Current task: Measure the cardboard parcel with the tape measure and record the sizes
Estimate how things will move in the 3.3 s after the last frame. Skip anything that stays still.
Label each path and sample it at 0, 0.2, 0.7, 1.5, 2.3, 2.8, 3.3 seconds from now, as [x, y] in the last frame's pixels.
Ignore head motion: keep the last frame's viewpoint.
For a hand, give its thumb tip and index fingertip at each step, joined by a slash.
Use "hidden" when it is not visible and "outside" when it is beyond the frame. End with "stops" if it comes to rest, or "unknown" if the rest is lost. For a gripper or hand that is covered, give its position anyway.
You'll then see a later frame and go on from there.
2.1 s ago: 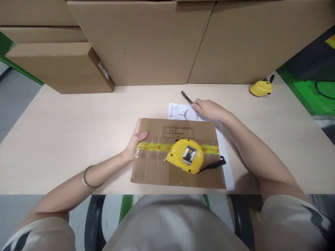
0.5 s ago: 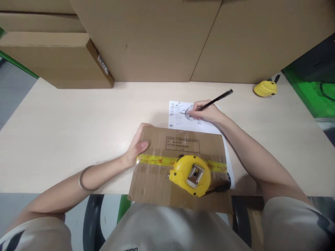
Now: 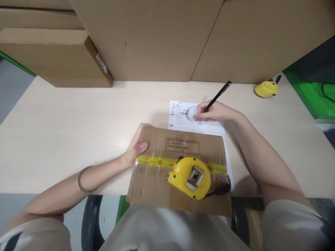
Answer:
small cardboard parcel with yellow tape: [181, 169] [181, 169] [181, 169] [181, 170] [179, 160] [178, 156] [179, 159]
yellow tape measure: [191, 178] [191, 178] [191, 178] [191, 178] [191, 178] [186, 161] [145, 139]
black pen: [215, 99] [212, 101] [210, 101] hidden [192, 107] stops
white printed paper sheet: [196, 124] [196, 124] [198, 126] hidden [192, 117] stops
left hand: [150, 144]/[153, 133] [149, 143]/[153, 132] [149, 144]/[153, 131] [149, 143]/[153, 131] [147, 139]/[148, 129] [145, 135]/[146, 117] [127, 120]/[151, 125]

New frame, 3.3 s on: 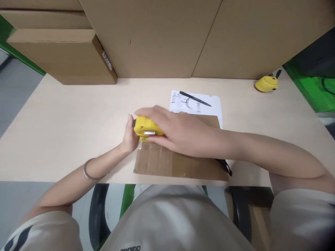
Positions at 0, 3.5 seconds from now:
yellow tape measure: [149, 127] [209, 96]
left hand: [133, 110]/[154, 117] [196, 208]/[206, 175]
right hand: [149, 137]/[133, 117] [208, 98]/[196, 93]

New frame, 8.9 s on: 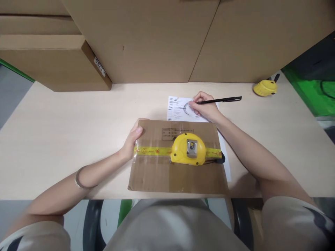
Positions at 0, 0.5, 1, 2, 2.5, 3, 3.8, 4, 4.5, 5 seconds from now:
black pen: [217, 100] [214, 98] stops
right hand: [184, 104]/[195, 102] [186, 103]/[195, 103] [187, 104]/[194, 103] [186, 107]/[195, 105] [186, 108]/[195, 105] [186, 108]/[195, 106] [187, 110]/[195, 107] stops

